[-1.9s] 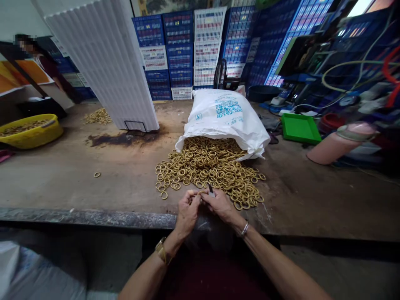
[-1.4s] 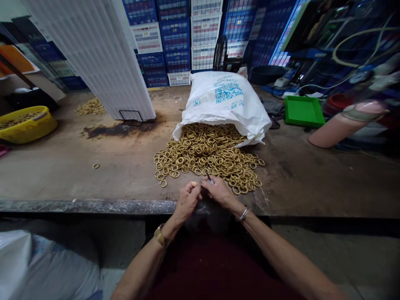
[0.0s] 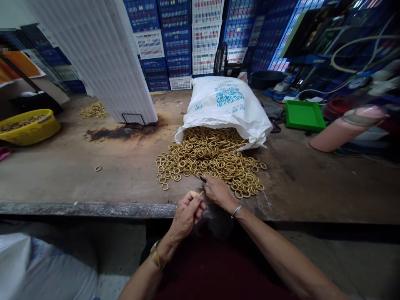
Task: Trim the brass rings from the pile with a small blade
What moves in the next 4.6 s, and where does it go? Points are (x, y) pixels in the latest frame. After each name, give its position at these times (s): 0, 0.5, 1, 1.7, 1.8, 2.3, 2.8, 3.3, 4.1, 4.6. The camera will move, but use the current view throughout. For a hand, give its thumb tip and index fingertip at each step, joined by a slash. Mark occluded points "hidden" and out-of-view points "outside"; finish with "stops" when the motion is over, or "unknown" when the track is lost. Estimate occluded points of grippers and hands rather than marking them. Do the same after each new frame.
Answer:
small blade with taped handle: (204, 181) (202, 176) (207, 187) (208, 184) (207, 184) (209, 188) (201, 195) (199, 178) (208, 185) (207, 187)
left hand: (198, 195)/(199, 201) (188, 189)/(191, 193) (196, 187)/(195, 190) (197, 190)/(198, 195) (197, 190)/(197, 196) (194, 190)/(196, 195) (195, 190)/(196, 197) (191, 191)/(192, 198) (190, 187)/(191, 187) (196, 190)/(196, 195)
right hand: (206, 184)/(204, 181) (203, 178)/(202, 176) (201, 188)/(201, 189) (199, 188)/(201, 191) (199, 188)/(200, 191) (201, 189)/(201, 193) (202, 198)/(200, 200) (200, 180)/(200, 176) (200, 185)/(202, 186) (199, 189)/(202, 192)

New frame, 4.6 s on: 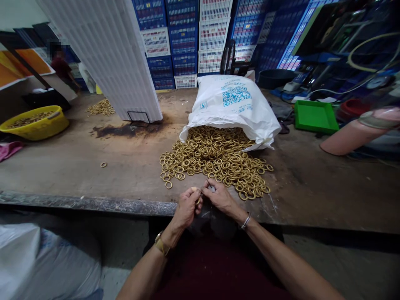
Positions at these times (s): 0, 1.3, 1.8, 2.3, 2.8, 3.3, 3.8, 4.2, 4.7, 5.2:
small blade with taped handle: (211, 187) (206, 189) (204, 194) (208, 184) (210, 177) (220, 179) (220, 182) (218, 180) (221, 179) (210, 192)
handful of brass rings: (198, 201) (195, 201) (196, 202) (194, 209) (192, 203) (195, 202) (199, 202) (202, 202) (206, 201) hidden
brass ring: hidden hidden hidden hidden hidden (210, 179) (207, 185) (208, 186) (210, 187) (205, 190)
left hand: (200, 190)/(200, 195) (196, 190)/(197, 195) (197, 190)/(197, 196) (197, 194)/(198, 197) (194, 191)/(196, 193) (198, 187)/(199, 188) (205, 184)/(206, 186) (209, 188)/(210, 190) (208, 186)/(207, 191) (205, 188)/(205, 192)
right hand: (203, 189)/(206, 192) (206, 193)/(202, 192) (205, 196)/(202, 198) (211, 189)/(209, 186) (211, 179)/(213, 176) (213, 179)/(211, 181) (210, 183)/(208, 186) (210, 182)/(211, 188) (213, 182)/(212, 188) (211, 194)/(209, 196)

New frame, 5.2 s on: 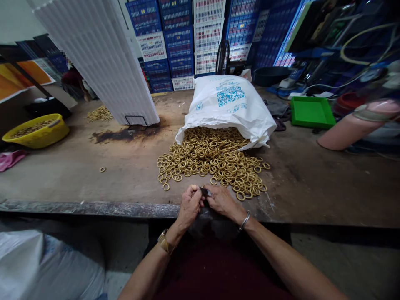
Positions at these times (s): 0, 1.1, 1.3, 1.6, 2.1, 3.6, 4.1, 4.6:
small blade with taped handle: (206, 193) (211, 182) (211, 187) (211, 182) (210, 182) (204, 177) (201, 172) (218, 175)
handful of brass rings: hidden (192, 203) (193, 203) hidden hidden (196, 220) hidden hidden
brass ring: hidden (199, 190) (199, 190) (200, 191) (200, 191) (204, 208) hidden hidden
left hand: (201, 189)/(201, 193) (195, 187)/(193, 193) (197, 189)/(194, 189) (198, 189)/(199, 192) (200, 190)/(201, 194) (202, 207)/(202, 212) (201, 222)/(199, 233) unknown
right hand: (208, 195)/(205, 197) (201, 186)/(202, 190) (203, 187)/(204, 191) (202, 185)/(204, 192) (201, 187)/(203, 190) (205, 180)/(203, 177) (204, 175)/(204, 174) (209, 180)/(211, 182)

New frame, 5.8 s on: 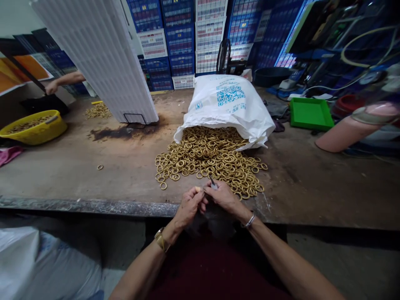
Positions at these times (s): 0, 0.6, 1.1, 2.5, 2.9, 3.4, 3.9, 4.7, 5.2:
small blade with taped handle: (213, 183) (206, 195) (202, 179) (208, 185) (209, 182) (210, 183) (205, 194) (208, 174) (208, 164)
left hand: (204, 192)/(205, 198) (201, 190)/(202, 196) (195, 192)/(195, 196) (198, 192)/(197, 198) (197, 192)/(197, 195) (198, 193)/(199, 196) (197, 192)/(196, 195) (193, 196)/(193, 203) (188, 195)/(190, 192)
right hand: (204, 188)/(206, 190) (208, 197)/(204, 200) (203, 182)/(202, 177) (199, 188)/(201, 189) (199, 186)/(201, 189) (199, 188)/(201, 191) (203, 196)/(204, 201) (210, 177)/(209, 174) (213, 166)/(211, 164)

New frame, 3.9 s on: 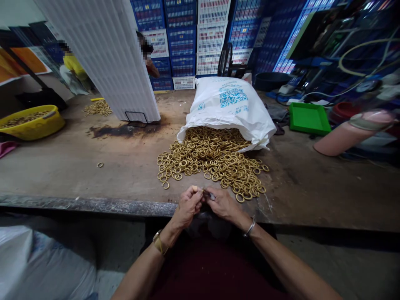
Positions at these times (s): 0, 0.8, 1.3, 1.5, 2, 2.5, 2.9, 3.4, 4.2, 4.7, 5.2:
small blade with taped handle: (209, 194) (211, 174) (211, 164) (211, 169) (212, 184) (213, 183) (212, 184) (207, 194) (207, 177) (207, 175) (215, 176)
handful of brass rings: hidden hidden (190, 204) (190, 203) (192, 203) hidden hidden hidden (190, 203) (187, 201) (195, 197)
left hand: (202, 191)/(201, 195) (199, 196)/(198, 202) (193, 194)/(194, 192) (192, 191)/(193, 193) (198, 190)/(197, 186) (201, 191)/(200, 192) (201, 191)/(201, 196) (198, 190)/(198, 196) (193, 190)/(195, 196) (189, 187)/(191, 192) (205, 181)/(206, 180)
right hand: (207, 196)/(208, 201) (214, 177)/(212, 174) (216, 167)/(214, 165) (210, 171)/(209, 170) (202, 188)/(205, 192) (204, 188)/(208, 192) (202, 188)/(206, 190) (206, 195)/(205, 199) (208, 181)/(209, 177) (211, 178)/(209, 178) (209, 181)/(211, 183)

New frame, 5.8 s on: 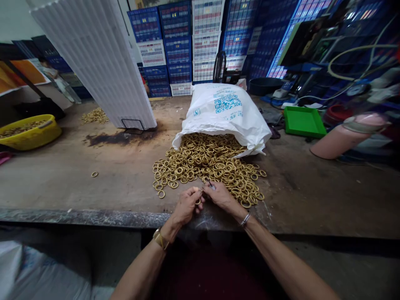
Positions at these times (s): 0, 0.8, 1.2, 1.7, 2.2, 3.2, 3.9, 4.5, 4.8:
small blade with taped handle: (211, 185) (206, 200) (213, 191) (211, 191) (213, 191) (218, 196) (222, 188) (214, 194) (217, 194)
handful of brass rings: (198, 203) (193, 212) (190, 217) (183, 212) (182, 209) (181, 210) hidden hidden hidden
brass ring: (202, 190) (202, 198) (197, 202) hidden hidden hidden hidden hidden hidden
brass ring: hidden hidden hidden hidden hidden hidden (214, 197) (208, 207) (208, 204)
left hand: (203, 190)/(203, 196) (201, 196)/(201, 203) (193, 201)/(194, 207) (186, 200)/(188, 196) (187, 196)/(185, 198) (186, 196)/(186, 198) (203, 202)/(203, 198) (208, 214)/(208, 204) (207, 208)/(207, 208)
right hand: (203, 188)/(205, 194) (209, 203)/(205, 205) (211, 194)/(208, 191) (210, 194)/(211, 189) (215, 194)/(214, 190) (217, 199)/(219, 194) (214, 195)/(214, 197) (205, 202)/(207, 200) (206, 199)/(208, 202)

